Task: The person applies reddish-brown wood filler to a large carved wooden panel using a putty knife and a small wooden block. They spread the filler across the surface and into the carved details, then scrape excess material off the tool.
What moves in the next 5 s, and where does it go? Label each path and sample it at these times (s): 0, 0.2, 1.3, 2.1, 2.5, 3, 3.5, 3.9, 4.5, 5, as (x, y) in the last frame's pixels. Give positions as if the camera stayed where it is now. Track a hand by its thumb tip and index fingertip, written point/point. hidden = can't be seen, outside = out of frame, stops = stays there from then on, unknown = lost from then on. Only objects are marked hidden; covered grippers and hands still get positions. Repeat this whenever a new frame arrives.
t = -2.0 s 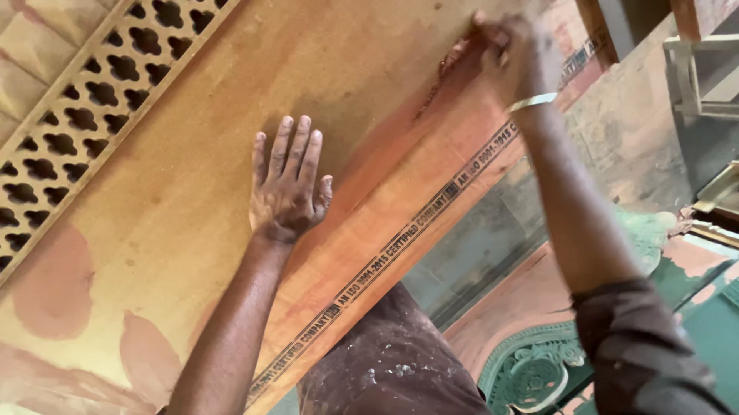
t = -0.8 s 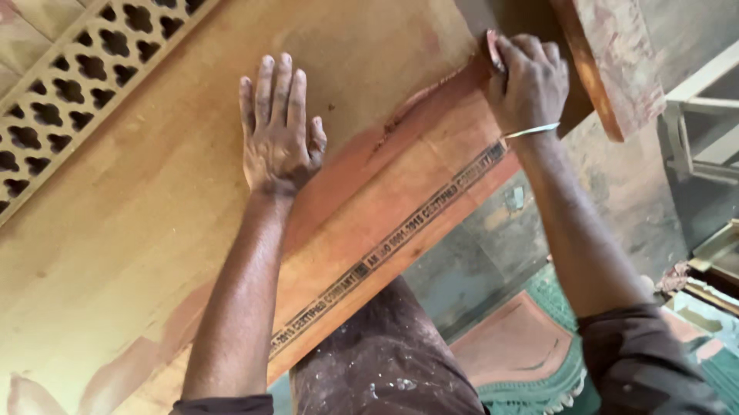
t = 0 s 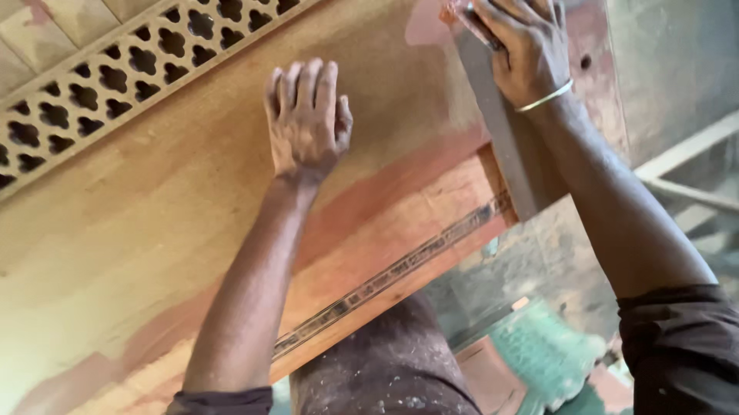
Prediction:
filler-coated putty knife: (471, 21) (466, 14) outside outside (480, 14) outside (482, 112) (450, 158) (428, 166) (444, 186)
left hand: (342, 104)/(329, 69) (344, 85)/(325, 45) (342, 88)/(323, 45) (338, 84)/(319, 42) (343, 84)/(323, 42) (342, 87)/(322, 48) (345, 84)/(328, 42) (346, 85)/(330, 45) (350, 85)/(335, 46) (351, 88)/(337, 48)

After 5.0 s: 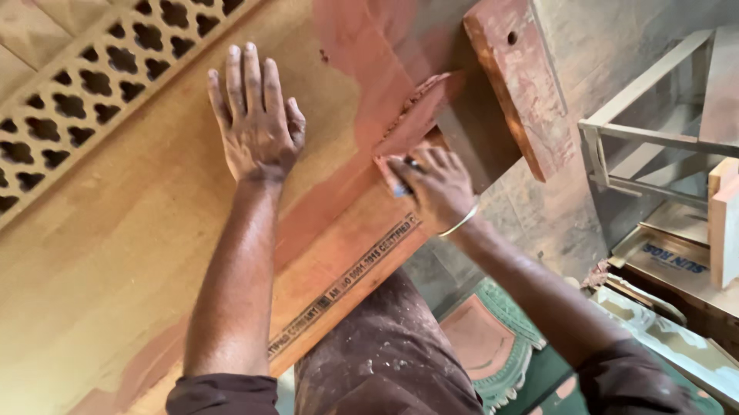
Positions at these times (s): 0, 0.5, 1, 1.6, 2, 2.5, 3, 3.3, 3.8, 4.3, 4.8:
filler-coated putty knife: (395, 174) (367, 167) (397, 154) outside (436, 115) (405, 89) outside (432, 99) outside (432, 120) outside
left hand: (287, 95)/(265, 57) (283, 96)/(261, 61) (284, 92)/(261, 56) (276, 94)/(242, 60) (266, 97)/(232, 62) stops
right hand: (420, 181)/(401, 147) (382, 157)/(380, 146) (414, 150)/(406, 136) outside (439, 113)/(424, 100) (423, 106)/(401, 94) outside (439, 98)/(419, 86) outside (436, 120)/(420, 113) outside

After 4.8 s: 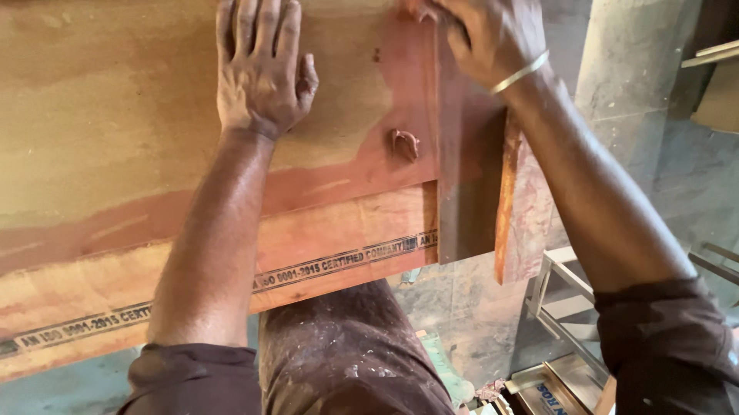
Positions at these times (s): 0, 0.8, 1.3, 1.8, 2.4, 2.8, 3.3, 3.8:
filler-coated putty knife: (425, 10) (401, 182) (427, 157) (401, 140) (433, 4) (443, 216) (430, 246) (410, 231)
left hand: (303, 59)/(287, 7) (305, 63)/(295, 13) (314, 63)/(312, 13) (316, 73)/(318, 22) (314, 64)/(310, 14) (312, 59)/(302, 14) (357, 91)/(352, 20) (332, 204)/(381, 172)
right hand: (454, 25)/(445, 14) (394, 211)/(387, 182) (418, 174)/(422, 150) (403, 157)/(387, 134) (457, 20)/(436, 1) (458, 214)/(444, 196) (436, 252)/(440, 228) (423, 235)/(411, 221)

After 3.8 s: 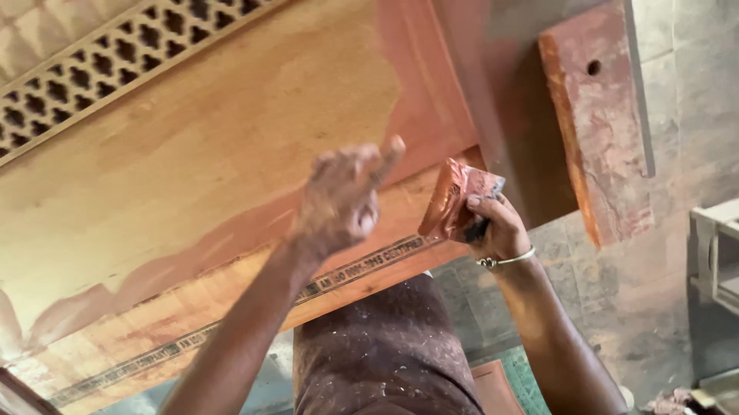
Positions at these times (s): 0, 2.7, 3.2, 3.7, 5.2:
filler-coated putty knife: (460, 201) hidden (137, 85) (161, 166) (181, 102)
left hand: (367, 187)/(396, 142) (77, 121)/(31, 87) (80, 126)/(31, 87) (62, 122)/(40, 88) (10, 195)/outside

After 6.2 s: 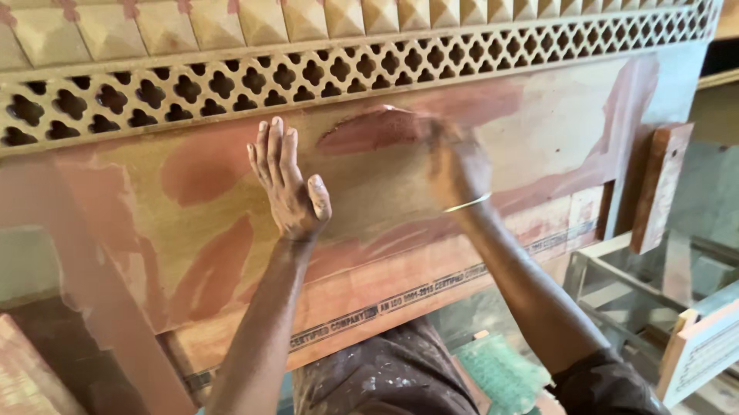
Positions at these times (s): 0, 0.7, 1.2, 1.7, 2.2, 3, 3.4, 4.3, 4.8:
filler-coated putty knife: (430, 127) (397, 162) (591, 99) (577, 100) (522, 110) (549, 180) (517, 175) (512, 192) (412, 241)
left hand: (315, 170)/(290, 128) (300, 204)/(258, 160) (495, 140)/(503, 106) (500, 141)/(505, 104) (514, 137)/(507, 101) (506, 134)/(499, 100) (508, 139)/(499, 100) (358, 181)/(347, 146) (359, 181)/(342, 141)
right hand: (430, 156)/(427, 139) (424, 176)/(399, 157) (599, 120)/(599, 95) (580, 111)/(576, 100) (532, 128)/(530, 117) (557, 192)/(558, 177) (521, 192)/(522, 182) (502, 204)/(508, 192) (426, 245)/(424, 233)

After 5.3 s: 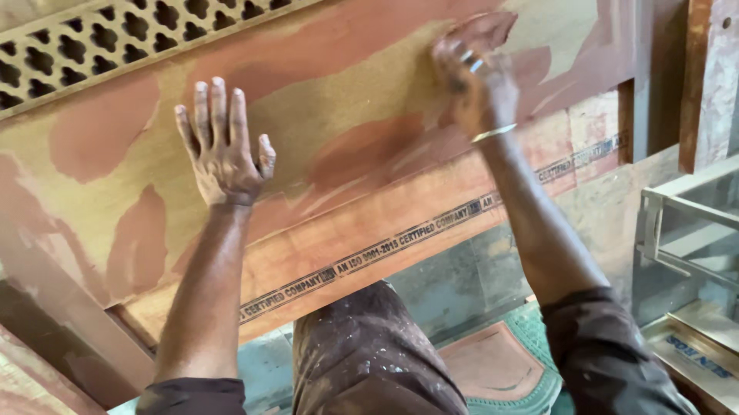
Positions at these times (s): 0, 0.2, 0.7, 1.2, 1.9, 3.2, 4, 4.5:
filler-coated putty knife: (455, 60) (458, 80) (371, 71) (416, 125) (348, 132) (244, 238) (674, 306) outside
left hand: (260, 131)/(234, 89) (258, 127)/(228, 84) (252, 128)/(222, 85) (254, 128)/(222, 86) (240, 127)/(212, 85) (125, 296)/(73, 270) (541, 279)/(539, 284) (614, 204)/(615, 197)
right hand: (463, 86)/(447, 47) (467, 87)/(470, 72) (388, 83)/(395, 80) (429, 136)/(421, 117) (369, 142)/(359, 122) (261, 245)/(241, 230) (677, 323)/(684, 291) outside

